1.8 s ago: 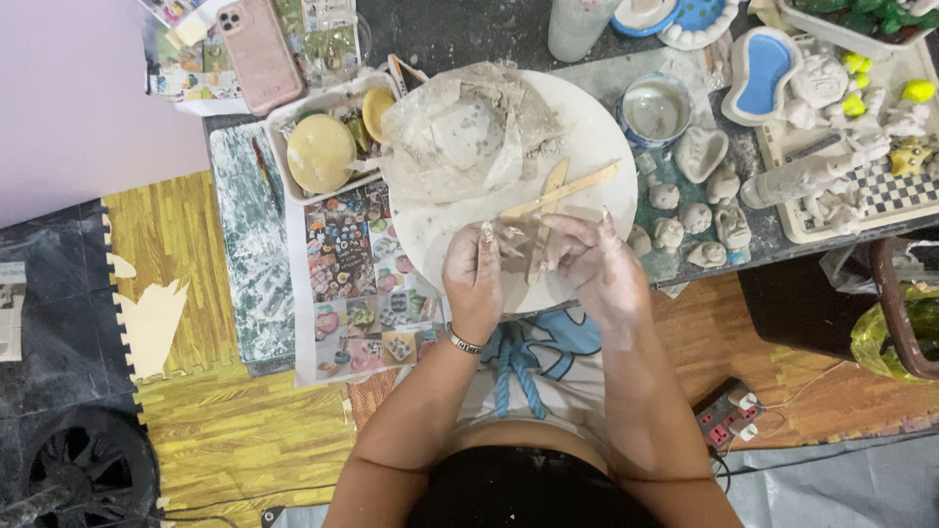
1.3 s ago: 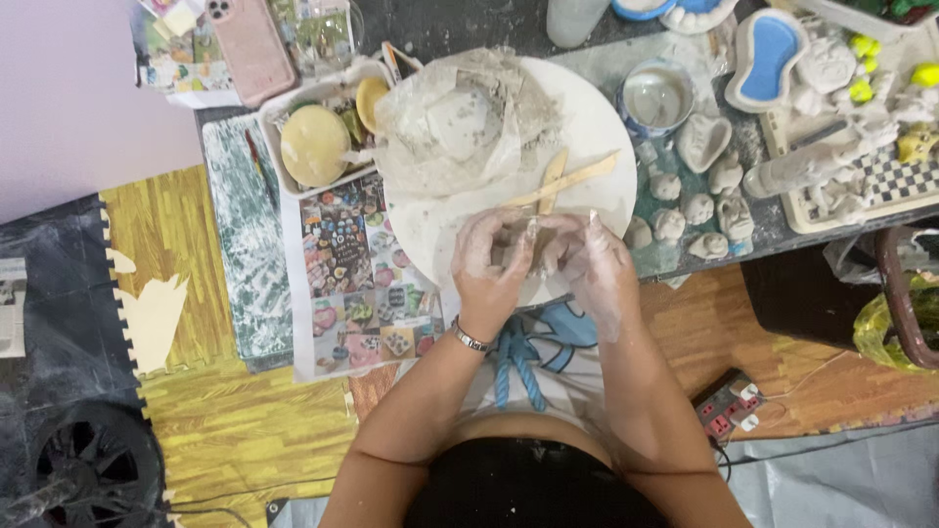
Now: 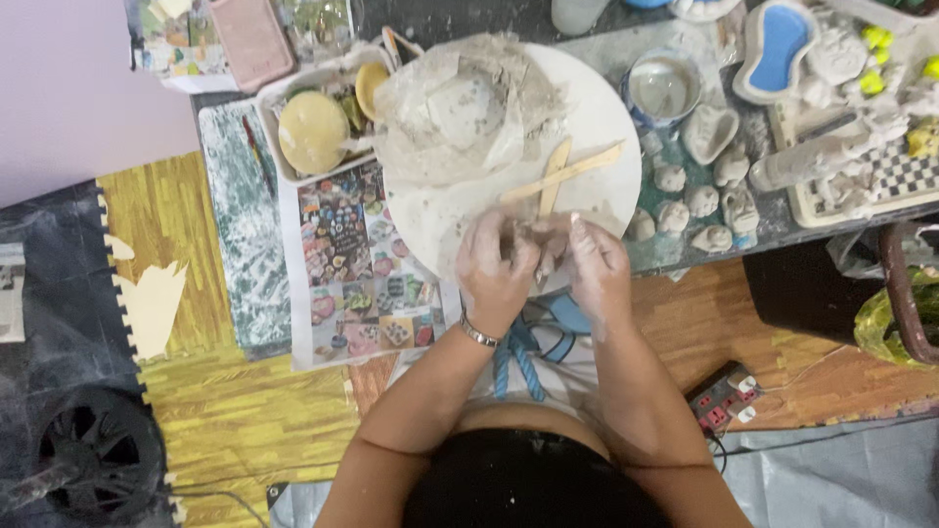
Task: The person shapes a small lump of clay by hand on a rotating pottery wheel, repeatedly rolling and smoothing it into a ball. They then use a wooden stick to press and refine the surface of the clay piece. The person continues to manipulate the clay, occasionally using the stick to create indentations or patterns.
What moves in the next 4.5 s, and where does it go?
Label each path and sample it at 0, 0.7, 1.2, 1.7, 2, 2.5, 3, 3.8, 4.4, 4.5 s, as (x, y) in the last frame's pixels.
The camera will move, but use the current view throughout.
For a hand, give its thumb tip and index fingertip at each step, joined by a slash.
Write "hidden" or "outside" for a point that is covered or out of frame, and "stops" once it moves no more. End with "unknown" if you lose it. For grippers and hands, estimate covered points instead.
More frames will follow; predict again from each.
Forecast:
small lump of grey clay: (540, 238) (532, 237) (542, 241) (537, 242) (540, 243) (537, 243) (536, 251) (548, 252) stops
left hand: (520, 236)/(508, 216) (516, 227)/(506, 214) (518, 239)/(514, 205) (531, 241)/(507, 198) (536, 247)/(517, 204) stops
right hand: (579, 229)/(543, 232) (595, 216)/(546, 216) (573, 234)/(535, 231) (565, 241)/(546, 230) (559, 240)/(552, 235) (561, 233)/(553, 233) (561, 234)/(553, 232) (583, 224)/(562, 230) stops

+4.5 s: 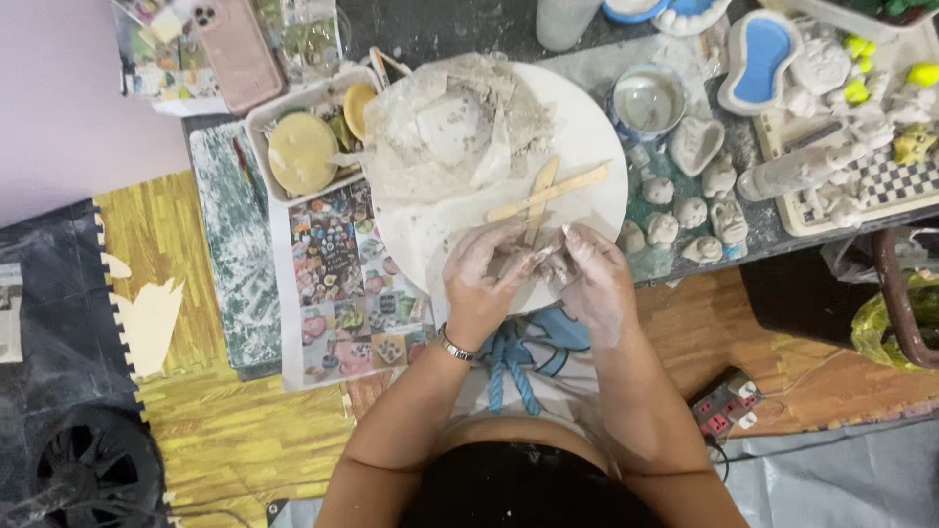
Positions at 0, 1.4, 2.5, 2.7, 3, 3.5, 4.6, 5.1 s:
small lump of grey clay: (544, 261) (526, 248) (470, 237) (471, 238) (508, 245) (509, 241) (503, 254) (503, 248)
left hand: (529, 254)/(516, 226) (497, 242)/(494, 235) (450, 244)/(447, 227) (453, 242)/(453, 227) (498, 245)/(500, 230) (498, 246)/(492, 240) (495, 254)/(502, 253) (485, 240)/(502, 242)
right hand: (575, 232)/(557, 242) (565, 241)/(539, 235) (499, 249)/(495, 226) (500, 243)/(504, 225) (508, 255)/(520, 238) (506, 262)/(516, 230) (505, 265)/(516, 245) (521, 250)/(528, 231)

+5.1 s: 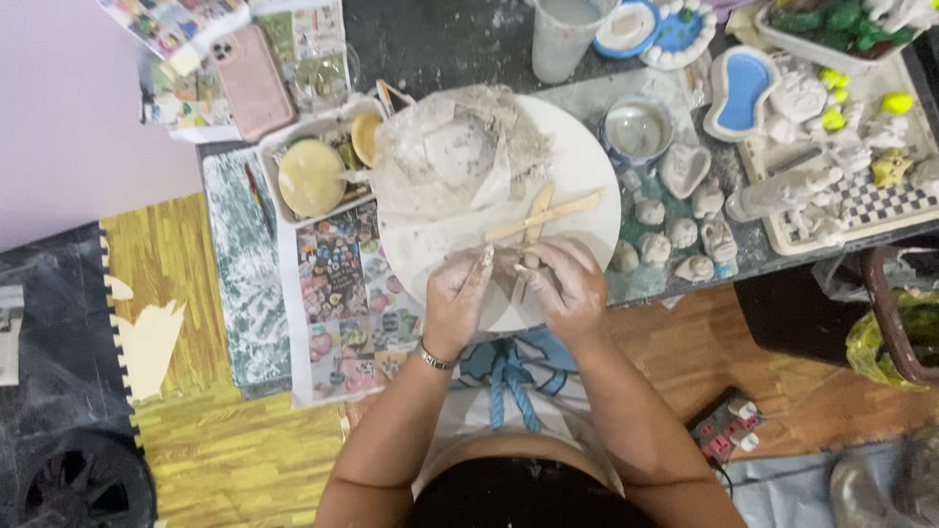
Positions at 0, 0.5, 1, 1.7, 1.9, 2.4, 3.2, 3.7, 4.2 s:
small lump of grey clay: (506, 263) (511, 264) (516, 272) (510, 292) (510, 292) (524, 273) (494, 273) (489, 277) (487, 279)
left hand: (489, 254)/(506, 256) (494, 264)/(503, 265) (498, 271)/(496, 247) (524, 294)/(534, 268) (514, 293)/(526, 276) (513, 288)/(518, 261) (505, 268)/(511, 260) (505, 272)/(513, 269) (502, 272)/(503, 276)
right hand: (524, 264)/(531, 246) (536, 262)/(535, 251) (537, 274)/(535, 261) (520, 288)/(512, 277) (517, 292)/(508, 274) (516, 274)/(516, 260) (591, 7)/outside outside outside

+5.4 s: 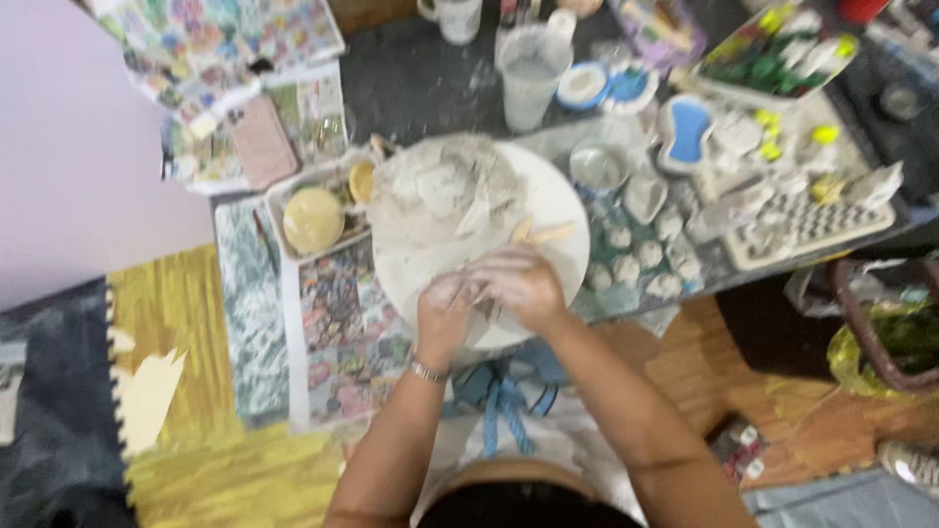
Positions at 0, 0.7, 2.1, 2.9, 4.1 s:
right hand: (482, 293)/(476, 275) (470, 291)/(468, 262) (475, 307)/(466, 271) (473, 289)/(468, 255) (482, 294)/(481, 267)

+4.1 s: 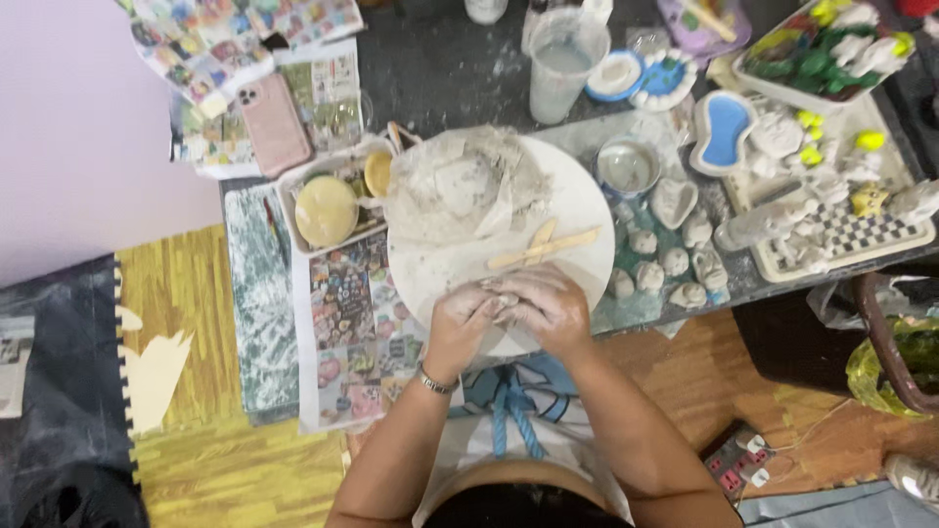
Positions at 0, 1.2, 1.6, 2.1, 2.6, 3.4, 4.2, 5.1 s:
left hand: (497, 294)/(506, 295) (487, 295)/(493, 297) (498, 294)/(505, 295) (491, 298)/(502, 303) (502, 303)/(504, 302) (494, 302)/(502, 303) (449, 290)/(443, 214) (466, 326)/(455, 214)
right hand: (501, 306)/(501, 278) (496, 310)/(494, 279) (504, 302)/(498, 269) (501, 304)/(493, 277) (500, 308)/(491, 271) (501, 307)/(494, 288) (490, 341)/(487, 279) (502, 363)/(511, 250)

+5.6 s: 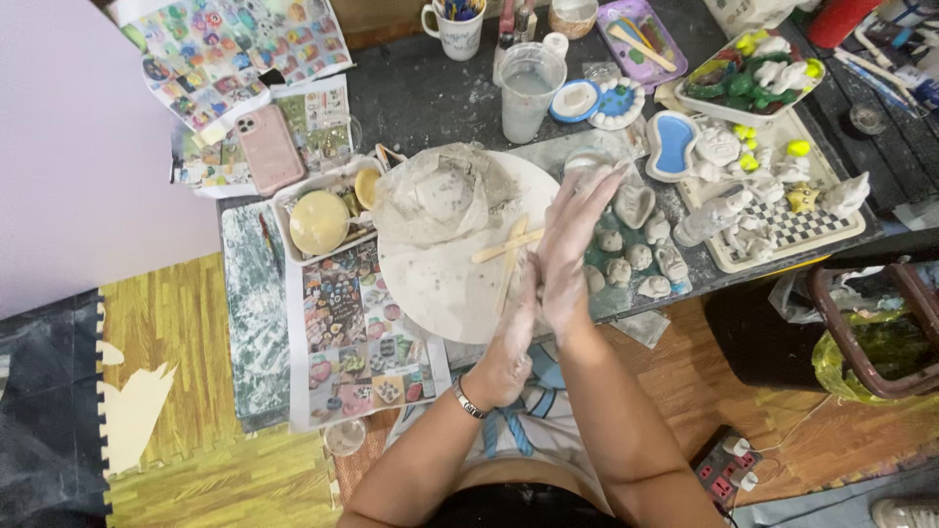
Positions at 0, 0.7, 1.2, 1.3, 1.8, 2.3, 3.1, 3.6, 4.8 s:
left hand: (525, 362)/(528, 267) (458, 263)/(446, 180) (539, 333)/(537, 255) (527, 304)/(508, 234) (500, 275)/(509, 234) (453, 254)/(466, 225) (451, 245)/(464, 228) (446, 249)/(454, 222) (504, 262)/(512, 241)
right hand: (583, 263)/(617, 171) (499, 334)/(505, 237) (597, 265)/(600, 189) (549, 290)/(558, 208) (541, 255)/(553, 191) (474, 267)/(499, 203) (511, 430)/(484, 414) (511, 394)/(500, 369) (518, 226)/(518, 221)

